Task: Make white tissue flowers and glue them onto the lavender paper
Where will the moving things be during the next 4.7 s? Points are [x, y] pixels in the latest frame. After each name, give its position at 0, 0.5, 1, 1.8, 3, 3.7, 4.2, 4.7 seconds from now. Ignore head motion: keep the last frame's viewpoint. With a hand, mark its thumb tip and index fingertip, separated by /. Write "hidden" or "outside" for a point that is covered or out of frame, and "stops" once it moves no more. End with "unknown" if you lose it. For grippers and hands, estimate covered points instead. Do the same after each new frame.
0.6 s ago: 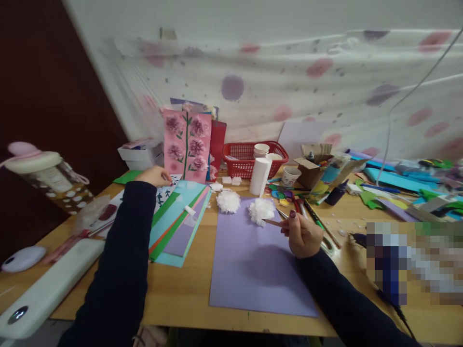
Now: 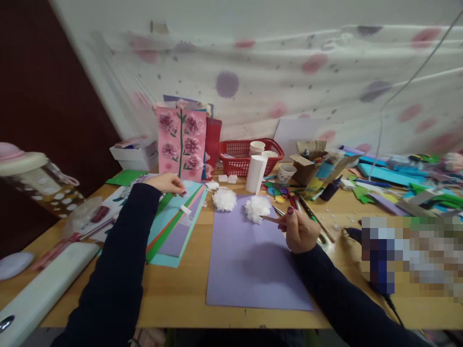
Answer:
small white tissue square: [184, 194] [257, 217] [260, 211] hidden hidden hidden hidden hidden
small white tissue square: hidden hidden hidden hidden hidden [189, 179] [187, 163] [230, 163]
left hand: [186, 195]/[183, 195] [255, 217]/[253, 218] [254, 217]/[252, 212] [251, 230]/[242, 213] [187, 180]/[188, 175] [188, 180]/[187, 176] [186, 162]/[182, 158] [233, 162]/[225, 149]
right hand: [289, 210]/[279, 222] [304, 213]/[285, 228] [284, 211]/[275, 222] [280, 211]/[273, 222] [292, 211]/[279, 225] stops

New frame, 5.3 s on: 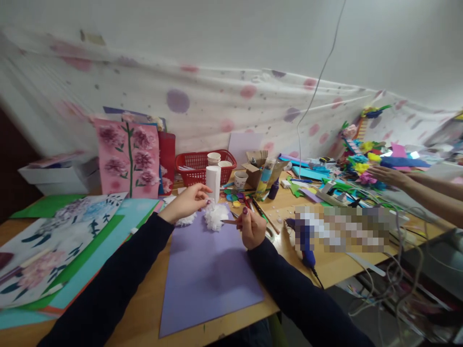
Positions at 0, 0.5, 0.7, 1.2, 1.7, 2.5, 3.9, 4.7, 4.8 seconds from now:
small white tissue square: [210, 202] [221, 210] [221, 210] [221, 211] [220, 212] hidden hidden hidden hidden
left hand: [209, 202]/[212, 194] [210, 212]/[215, 202] [211, 219]/[217, 207] [214, 218]/[219, 206] [212, 220]/[214, 209] [208, 252]/[196, 243] stops
right hand: [245, 211]/[236, 225] [235, 210]/[232, 223] [234, 209]/[231, 220] [245, 210]/[238, 225] [236, 211]/[234, 226] [232, 213]/[230, 225] [228, 200]/[226, 214] [237, 199]/[230, 214] [236, 199]/[230, 215]

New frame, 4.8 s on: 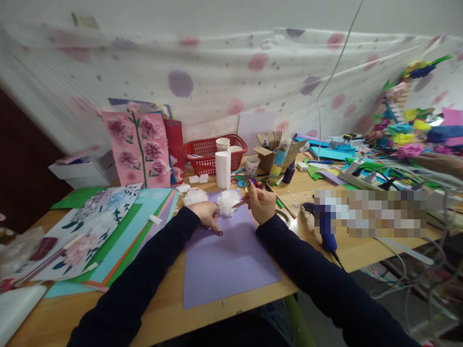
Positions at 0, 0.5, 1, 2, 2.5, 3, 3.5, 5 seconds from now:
small white tissue square: hidden hidden hidden hidden hidden hidden [135, 198] [235, 193]
left hand: [223, 237]/[210, 228] [222, 236]/[210, 227] [220, 235]/[210, 228] [95, 224]/[99, 220] [113, 218]/[106, 217] [114, 222]/[101, 221] [133, 202]/[130, 197] [229, 194]/[231, 190]

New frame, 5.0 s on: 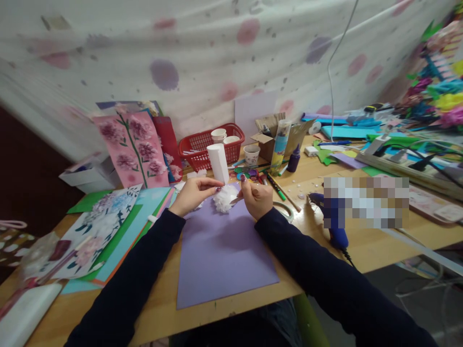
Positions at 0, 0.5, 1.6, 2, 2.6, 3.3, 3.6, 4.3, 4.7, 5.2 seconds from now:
pale pink pencil: [239, 199] [239, 200] [235, 201] [234, 199] [233, 198] [238, 197] [236, 198] [233, 200] [229, 204] [234, 201]
left hand: [220, 190]/[224, 186] [228, 201]/[229, 197] [231, 227]/[219, 188] stops
right hand: [243, 180]/[239, 197] [240, 181]/[238, 199] [235, 186]/[234, 202] [239, 179]/[237, 197] [245, 177]/[239, 196] [251, 169]/[245, 191] [244, 179]/[239, 196] [237, 186]/[235, 202] [229, 192]/[230, 204] [240, 184]/[236, 202]

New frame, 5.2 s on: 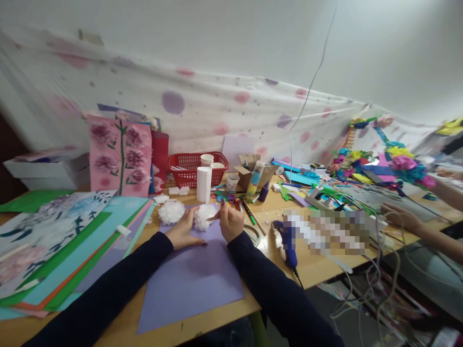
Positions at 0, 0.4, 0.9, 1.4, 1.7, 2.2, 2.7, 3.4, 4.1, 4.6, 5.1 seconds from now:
pale pink pencil: [216, 218] [217, 221] [218, 222] [217, 220] [217, 218] [212, 213] [210, 214] [211, 213] [233, 221] [222, 218] [222, 212]
small white tissue square: hidden hidden hidden hidden hidden hidden hidden [104, 196] [205, 211] [197, 201] [211, 209]
left hand: [206, 243]/[202, 209] [206, 243]/[200, 209] [206, 244]/[201, 209] [206, 244]/[201, 209] [207, 247]/[201, 207] [170, 206]/[171, 197] unknown
right hand: [224, 204]/[216, 220] [227, 205]/[217, 222] [223, 206]/[216, 223] [227, 203]/[218, 220] [227, 204]/[219, 219] [227, 204]/[217, 214] [223, 205]/[215, 214] [223, 206]/[215, 216] [247, 208]/[234, 222] [230, 206]/[224, 219] [232, 201]/[225, 213]

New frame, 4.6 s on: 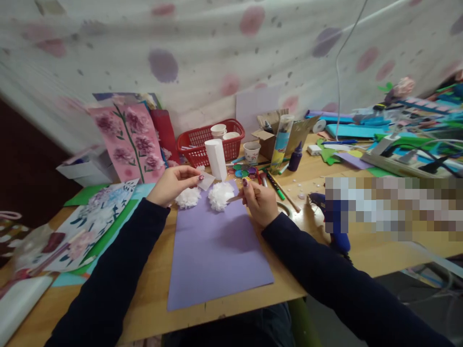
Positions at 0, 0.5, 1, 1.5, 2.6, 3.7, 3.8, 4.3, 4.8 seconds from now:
pale pink pencil: [237, 198] [236, 191] [239, 195] [236, 195] [237, 197] [232, 200] [235, 201] [252, 208] [249, 238]
lavender paper sheet: [214, 246] [214, 246] [214, 246] [214, 246] [214, 246] [214, 246] [214, 246] [183, 271] [179, 266]
white tissue flower: [221, 197] [221, 197] [221, 197] [221, 197] [221, 197] [221, 197] [221, 197] [215, 211] [214, 210]
small white tissue square: [206, 181] [225, 188] [226, 190] hidden hidden hidden hidden hidden hidden
left hand: [205, 180]/[202, 178] [221, 197]/[218, 197] [226, 194]/[223, 196] [220, 226]/[207, 188] [222, 230]/[209, 189] [221, 231]/[211, 190] [221, 231]/[211, 190] [200, 249]/[208, 197] [221, 218]/[218, 196]
right hand: [245, 184]/[241, 198] [247, 177]/[242, 191] [249, 178]/[243, 194] [242, 182]/[239, 196] [242, 182]/[241, 197] [237, 187]/[236, 202] [242, 186]/[238, 202] [251, 210]/[251, 223] [241, 276]/[244, 243]

